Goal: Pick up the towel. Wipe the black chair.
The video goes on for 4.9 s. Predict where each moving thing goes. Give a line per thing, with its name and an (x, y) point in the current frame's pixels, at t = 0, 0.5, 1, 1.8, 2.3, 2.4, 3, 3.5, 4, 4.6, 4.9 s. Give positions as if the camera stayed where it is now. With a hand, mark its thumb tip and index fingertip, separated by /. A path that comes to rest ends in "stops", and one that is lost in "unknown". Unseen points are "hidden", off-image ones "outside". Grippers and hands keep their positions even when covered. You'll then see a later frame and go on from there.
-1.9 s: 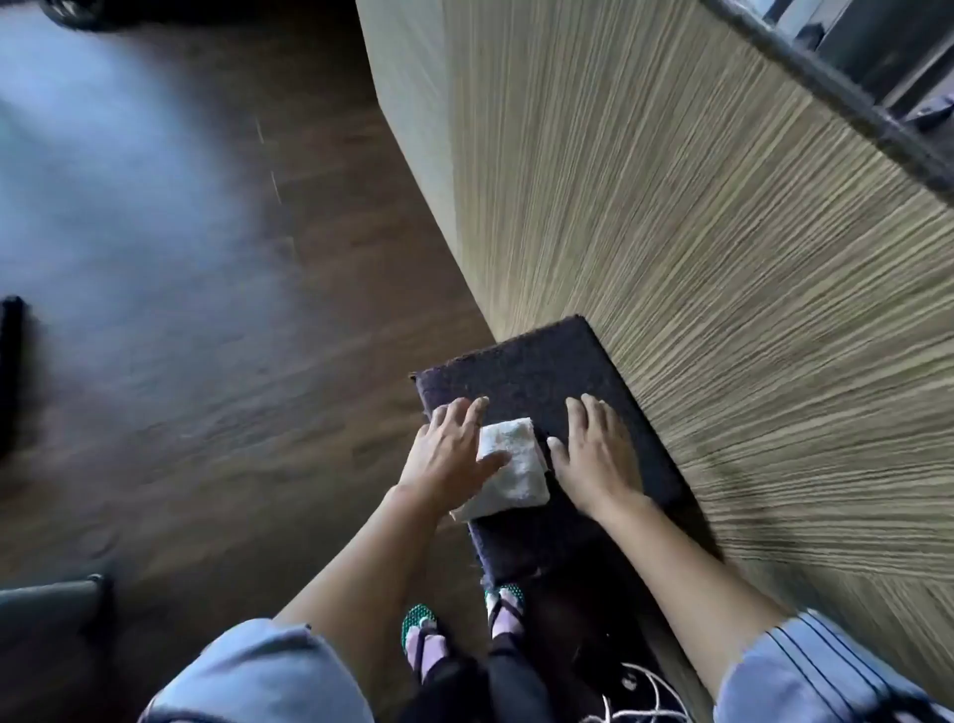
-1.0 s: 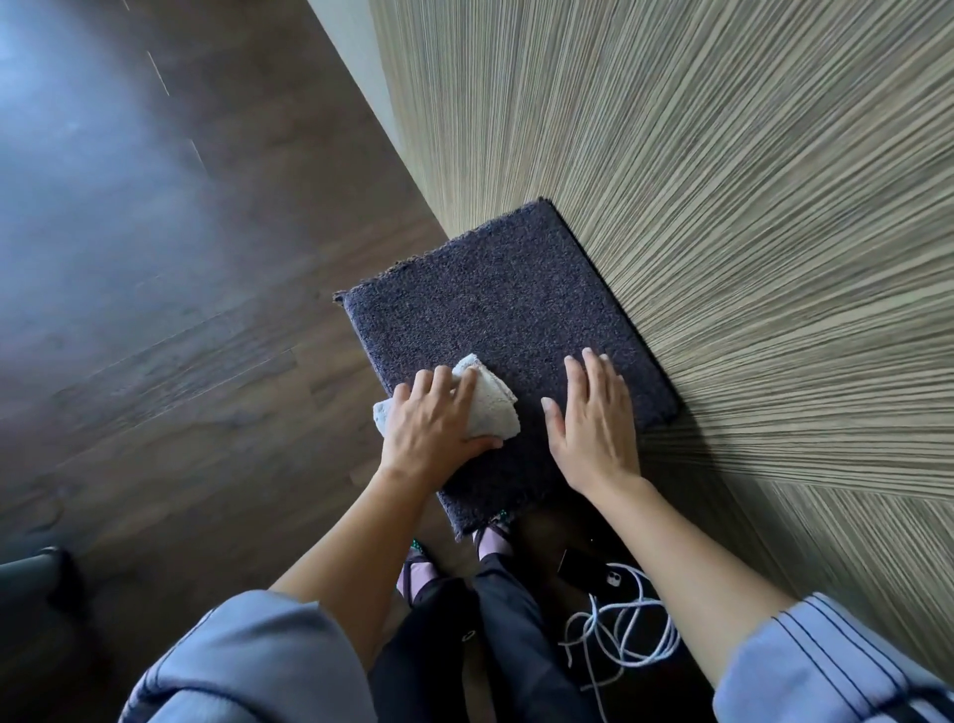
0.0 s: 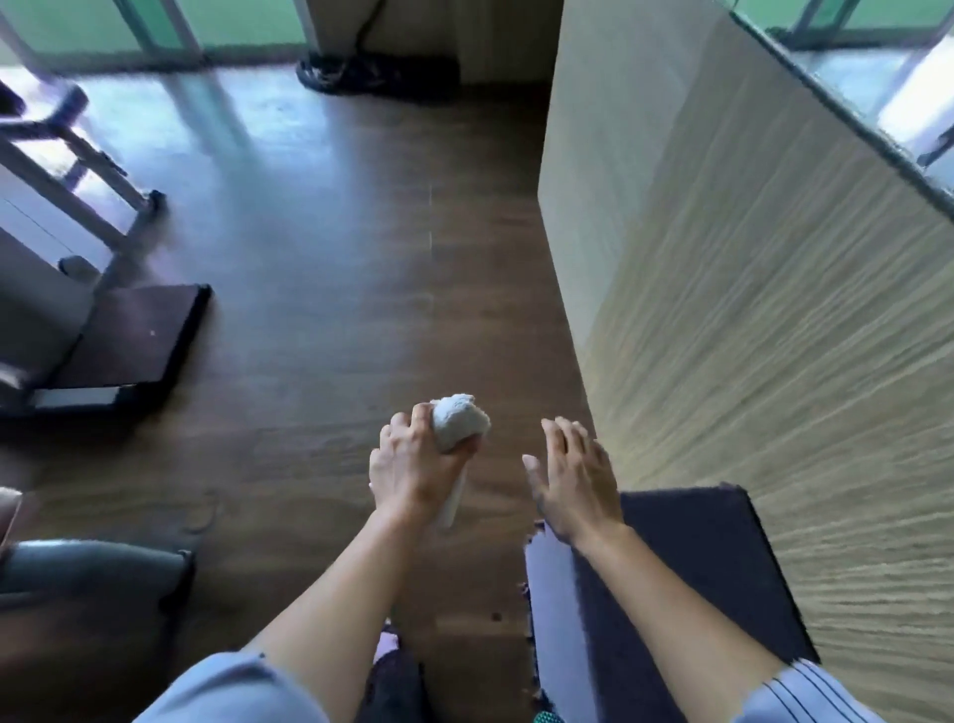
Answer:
small white towel: (453, 440) (279, 263) (329, 106) outside outside outside outside outside (17, 44) (18, 103) (13, 107)
left hand: (480, 433)/(436, 405) (304, 259)/(276, 256) (345, 102)/(321, 108) outside outside outside outside outside (19, 41)/(5, 53) (22, 100)/(3, 108) (12, 104)/outside
right hand: (531, 453)/(550, 435) (346, 289)/(374, 297) (372, 113)/(388, 109) outside/(385, 10) outside outside outside outside (29, 33)/(25, 35) (29, 91)/(20, 93) (31, 94)/(20, 94)

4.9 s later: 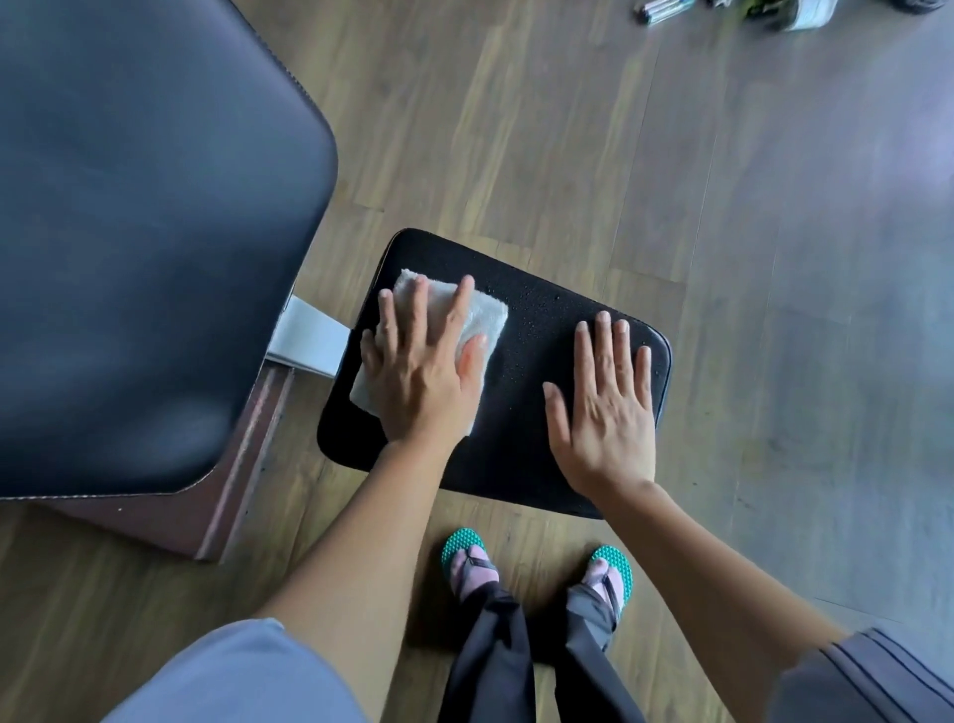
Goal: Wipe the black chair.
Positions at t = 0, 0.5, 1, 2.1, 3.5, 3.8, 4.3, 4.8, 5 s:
small white towel: (431, 349) (385, 370) (436, 349) (393, 335) (507, 346) (507, 342) (578, 344) (599, 365) (552, 414)
left hand: (476, 336)/(461, 284) (435, 352)/(422, 311) (488, 361)/(491, 316) (432, 322)/(429, 288) (450, 287)/(447, 245) (436, 292)/(437, 243) (446, 299)/(437, 245) stops
right hand: (554, 379)/(591, 326) (555, 380)/(591, 325) (557, 380)/(592, 328) (567, 379)/(593, 324) (578, 356)/(614, 313) (462, 308)/(518, 267) (530, 316)/(578, 283) (546, 331)/(610, 305) (501, 389)/(557, 346)

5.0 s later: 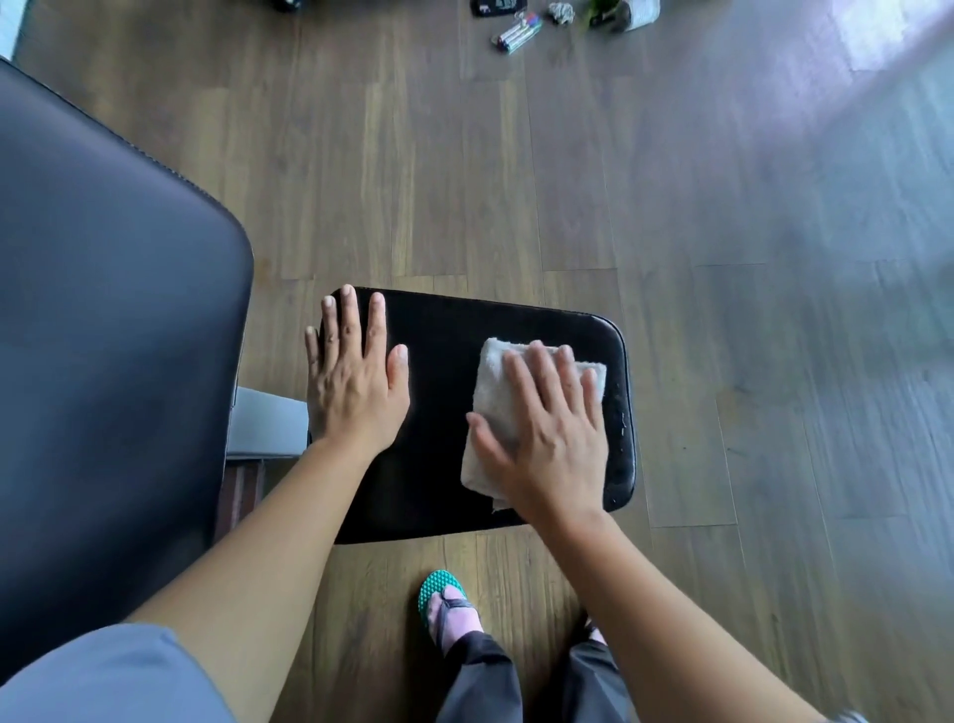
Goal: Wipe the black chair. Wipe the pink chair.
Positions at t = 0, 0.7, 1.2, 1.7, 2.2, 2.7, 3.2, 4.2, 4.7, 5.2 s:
small white towel: (532, 423) (540, 467) (588, 443) (589, 362) (697, 404) outside hidden hidden hidden hidden
left hand: (395, 346)/(370, 297) (398, 421)/(377, 371) (407, 412)/(380, 366) (498, 345)/(469, 296) (574, 350)/(550, 307) outside unknown
right hand: (476, 415)/(516, 358) (484, 469)/(525, 403) (520, 441)/(597, 381) (565, 318)/(622, 294) (692, 350)/(738, 333) outside unknown

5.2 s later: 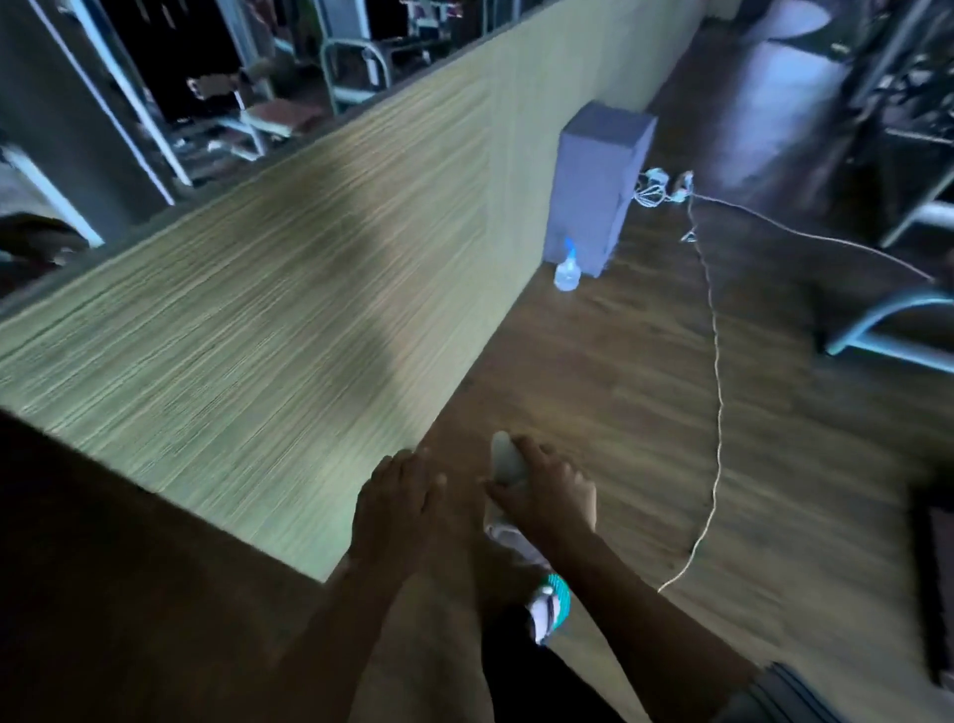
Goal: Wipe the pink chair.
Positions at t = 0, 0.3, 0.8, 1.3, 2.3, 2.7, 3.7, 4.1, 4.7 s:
small white towel: (511, 498) (605, 344) (699, 209) (831, 166) outside outside outside outside outside
left hand: (441, 478)/(427, 467) (559, 316)/(543, 316) (670, 178)/(660, 180) (812, 133)/(805, 136) outside outside outside outside outside
right hand: (480, 478)/(506, 436) (587, 320)/(607, 300) (689, 192)/(712, 184) (828, 154)/(850, 151) outside outside outside outside outside

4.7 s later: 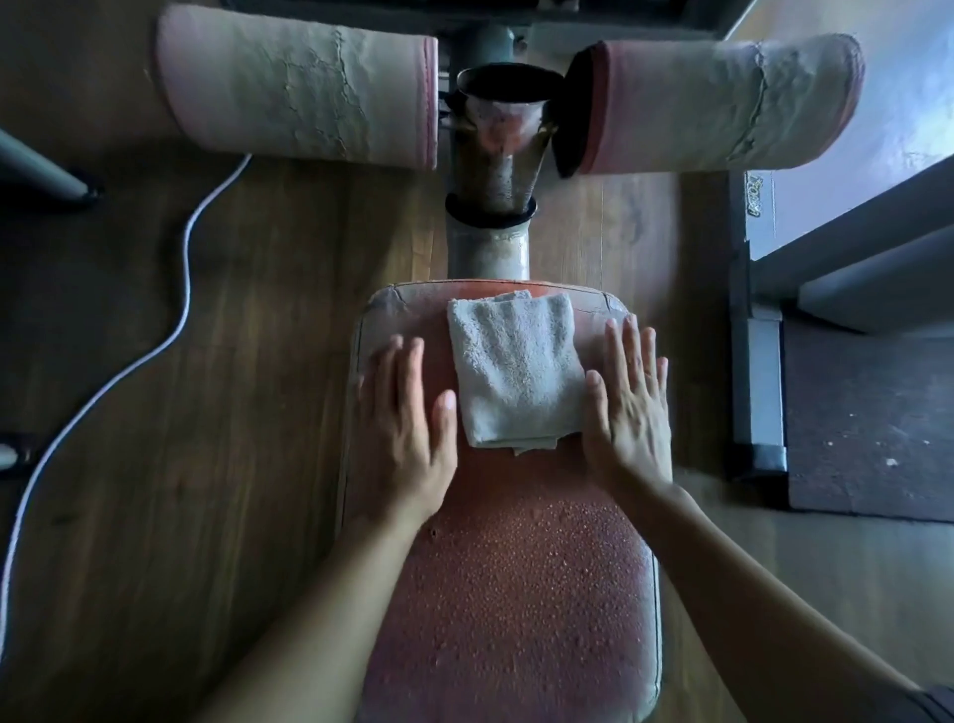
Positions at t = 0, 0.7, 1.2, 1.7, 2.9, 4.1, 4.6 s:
small white towel: (516, 370) (469, 314) (432, 321) (450, 423) (435, 664) (489, 519) (469, 576)
left hand: (449, 385)/(420, 343) (505, 298)/(476, 252) (491, 300)/(462, 253) (506, 424)/(492, 361) (497, 656)/(477, 587) (537, 519)/(536, 456) (388, 506)/(366, 447)
right hand: (597, 370)/(615, 320) (599, 385)/(615, 332) (592, 387)/(614, 332) (592, 389)/(618, 334) (550, 565)/(572, 493) (578, 574)/(587, 506) (474, 549)/(492, 468)

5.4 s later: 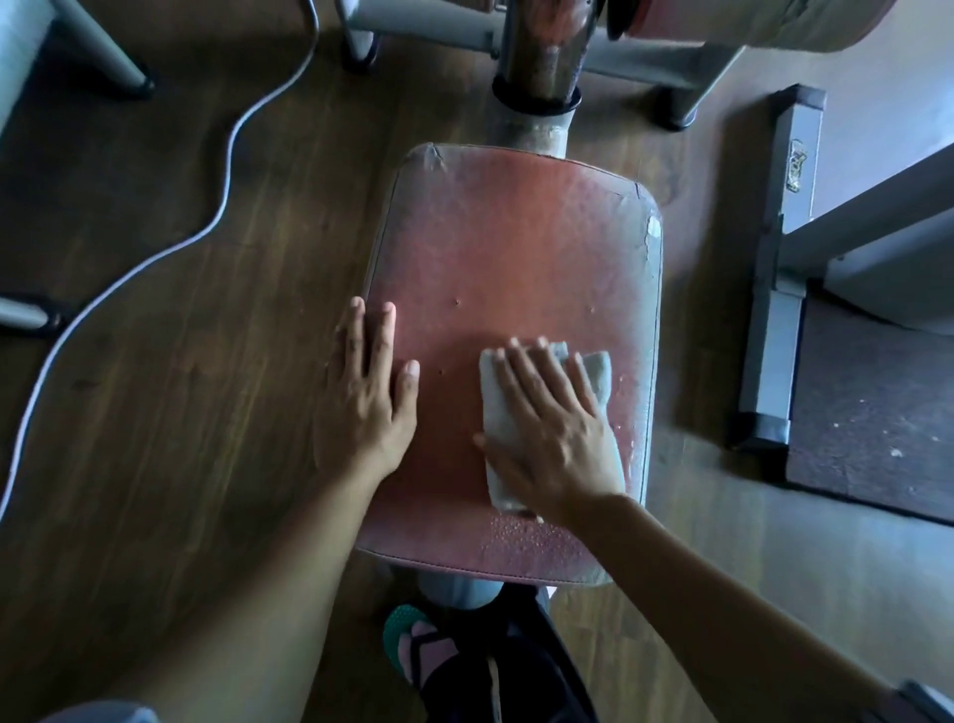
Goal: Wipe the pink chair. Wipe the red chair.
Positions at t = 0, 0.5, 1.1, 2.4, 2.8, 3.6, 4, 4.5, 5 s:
small white towel: (549, 429) (575, 478) (573, 558) (504, 428) (476, 431) (329, 511) outside hidden hidden
left hand: (409, 357)/(386, 309) (412, 360)/(385, 310) (399, 461)/(383, 399) (529, 401)/(505, 341) (534, 422)/(493, 356) (352, 465)/(291, 445) outside unknown
right hand: (482, 428)/(506, 350) (519, 459)/(533, 394) (523, 539)/(537, 469) (603, 431)/(618, 374) (594, 431)/(613, 373) (441, 475)/(431, 415) outside/(37, 495) unknown

